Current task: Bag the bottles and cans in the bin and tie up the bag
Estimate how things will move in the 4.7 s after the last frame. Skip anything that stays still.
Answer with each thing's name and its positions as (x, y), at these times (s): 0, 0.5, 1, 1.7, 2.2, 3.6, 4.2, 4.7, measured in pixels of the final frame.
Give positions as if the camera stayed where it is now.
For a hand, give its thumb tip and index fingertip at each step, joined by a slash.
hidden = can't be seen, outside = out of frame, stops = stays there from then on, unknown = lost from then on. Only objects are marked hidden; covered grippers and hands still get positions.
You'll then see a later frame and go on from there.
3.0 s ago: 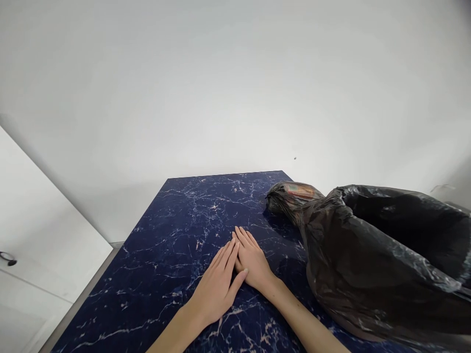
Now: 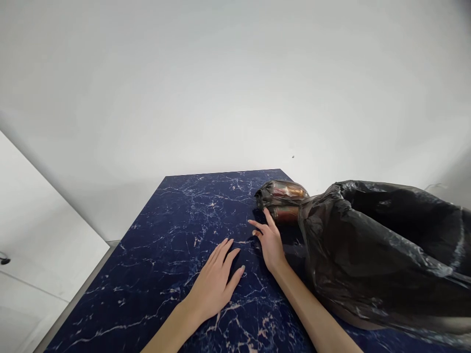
small black plastic bag: (282, 200) (235, 208) (225, 212) (220, 216) (221, 216) (227, 222) (229, 222) (234, 226)
left hand: (241, 272)/(242, 249) (235, 262)/(242, 260) (233, 263)/(241, 257) (224, 252)/(223, 238) (224, 253)/(223, 249) (216, 246)/(215, 240) (221, 249)/(216, 234) (221, 254)/(220, 252)
right hand: (257, 223)/(264, 207) (245, 231)/(239, 228) (263, 220)/(257, 216) (240, 232)/(233, 235) (233, 244)/(229, 240) (237, 236)/(243, 231) (254, 222)/(258, 229) (266, 223)/(266, 225)

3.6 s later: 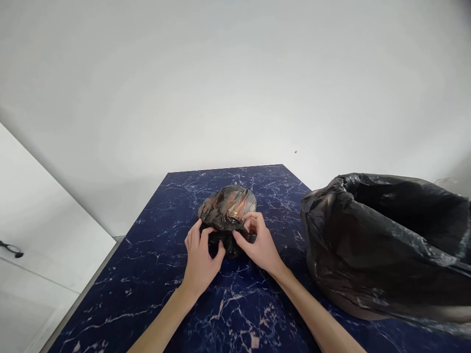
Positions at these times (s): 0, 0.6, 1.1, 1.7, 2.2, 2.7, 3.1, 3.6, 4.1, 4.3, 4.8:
small black plastic bag: (227, 216) (231, 216) (235, 220) (229, 228) (232, 227) (240, 238) (238, 236) (229, 232) (226, 231) (225, 236) (225, 245)
orange soda can: hidden hidden hidden hidden hidden hidden hidden (134, 229) (123, 240) stops
left hand: (218, 240)/(216, 234) (222, 243)/(217, 228) (222, 247)/(221, 245) (213, 247)/(222, 244) (221, 243)/(218, 224) (224, 248)/(222, 226) (216, 236)/(212, 220) (129, 232)/(96, 215) (135, 230)/(102, 223) (134, 231)/(103, 225) (189, 272)/(197, 265)
right hand: (238, 230)/(244, 225) (254, 216)/(259, 222) (267, 217)/(267, 219) (262, 220)/(261, 220) (236, 256)/(232, 256) (231, 280)/(226, 284) (239, 265)/(235, 263) (249, 234)/(254, 240) (249, 224)/(245, 226) (266, 218)/(266, 211) (264, 217)/(267, 209)

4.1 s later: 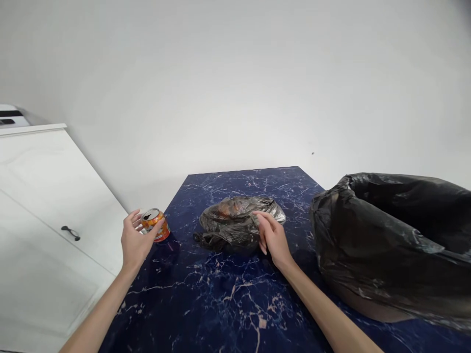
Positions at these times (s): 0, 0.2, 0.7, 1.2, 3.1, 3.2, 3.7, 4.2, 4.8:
small black plastic bag: (238, 223) (237, 228) (237, 236) (235, 229) (211, 246) (210, 249) (213, 254) (214, 257) (228, 252)
clear plastic bottle with teal cap: hidden hidden hidden hidden (113, 254) (124, 249) (142, 236) stops
left hand: (164, 218)/(140, 211) (163, 219)/(141, 213) (206, 253)/(213, 249) (218, 254)/(218, 241) (102, 241)/(74, 234) (110, 232)/(90, 226) (139, 217)/(125, 214) (152, 239)/(111, 233) (209, 274)/(215, 243)
right hand: (258, 217)/(255, 219) (275, 213)/(275, 207) (274, 214)/(278, 207) (271, 213)/(271, 215) (286, 210)/(283, 217) (285, 210)/(283, 217) (284, 210)/(282, 218) (283, 210)/(281, 218) (280, 211)/(279, 219)

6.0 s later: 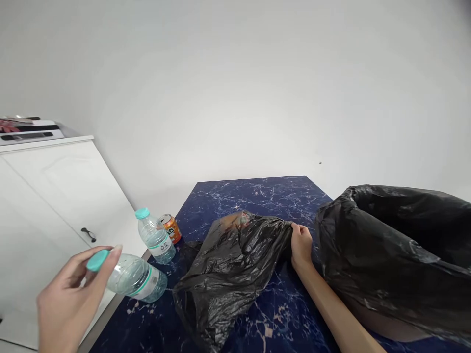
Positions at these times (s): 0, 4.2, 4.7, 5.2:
clear plastic bottle with teal cap: (132, 277) (132, 260) stops
left hand: (114, 254)/(102, 251) (185, 243)/(185, 223) (181, 242)/(191, 227) (214, 233)/(214, 225)

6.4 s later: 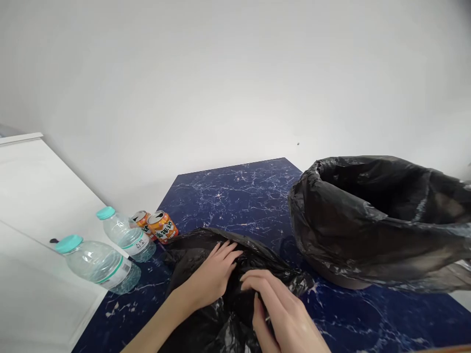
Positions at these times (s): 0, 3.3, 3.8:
left hand: (235, 267)/(246, 254) (211, 276)/(204, 257) (202, 232)/(195, 226)
right hand: (259, 305)/(240, 295) (268, 303)/(255, 275) (284, 271)/(282, 276)

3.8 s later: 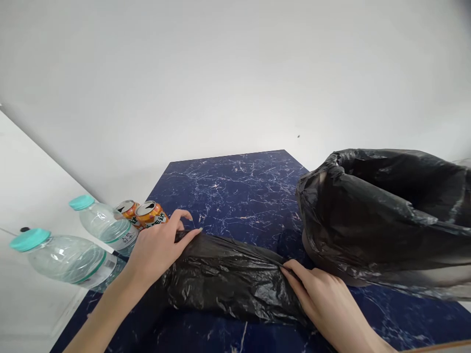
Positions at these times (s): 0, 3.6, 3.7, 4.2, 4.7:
small black plastic bag: (232, 278) (257, 279) (252, 273) (239, 243) (250, 226)
left hand: (198, 227)/(190, 220) (249, 320)/(255, 274) (246, 312)/(253, 269) (233, 287)/(234, 251) (224, 282)/(226, 256)
right hand: (289, 270)/(285, 274) (265, 316)/(261, 276) (248, 312)/(248, 270) (237, 248)/(235, 231) (227, 270)/(231, 243)

